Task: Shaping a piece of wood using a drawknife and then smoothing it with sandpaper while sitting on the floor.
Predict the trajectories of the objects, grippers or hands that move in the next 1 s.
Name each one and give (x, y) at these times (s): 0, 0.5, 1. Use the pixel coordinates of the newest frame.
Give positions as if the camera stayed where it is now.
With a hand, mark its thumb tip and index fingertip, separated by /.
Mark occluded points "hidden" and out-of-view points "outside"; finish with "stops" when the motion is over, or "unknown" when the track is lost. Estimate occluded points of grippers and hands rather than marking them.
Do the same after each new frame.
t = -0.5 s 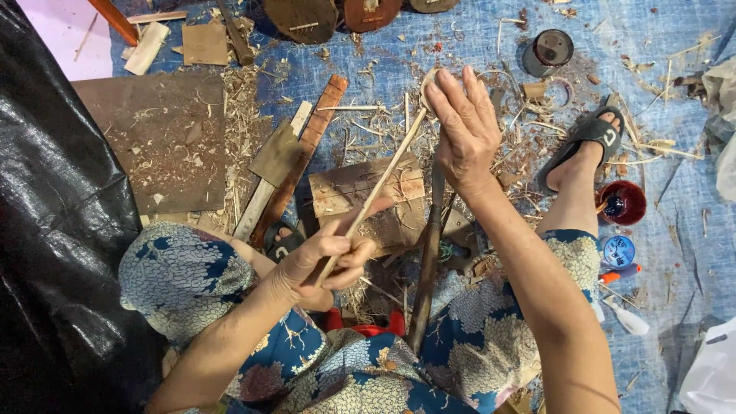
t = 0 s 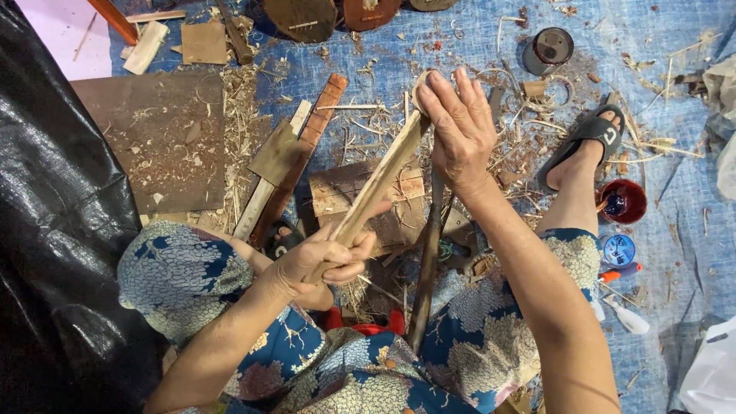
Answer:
small piece of sandpaper: (424, 91) (377, 138) (406, 106)
right hand: (429, 104)/(418, 93) (389, 142)/(371, 127) (405, 117)/(393, 107)

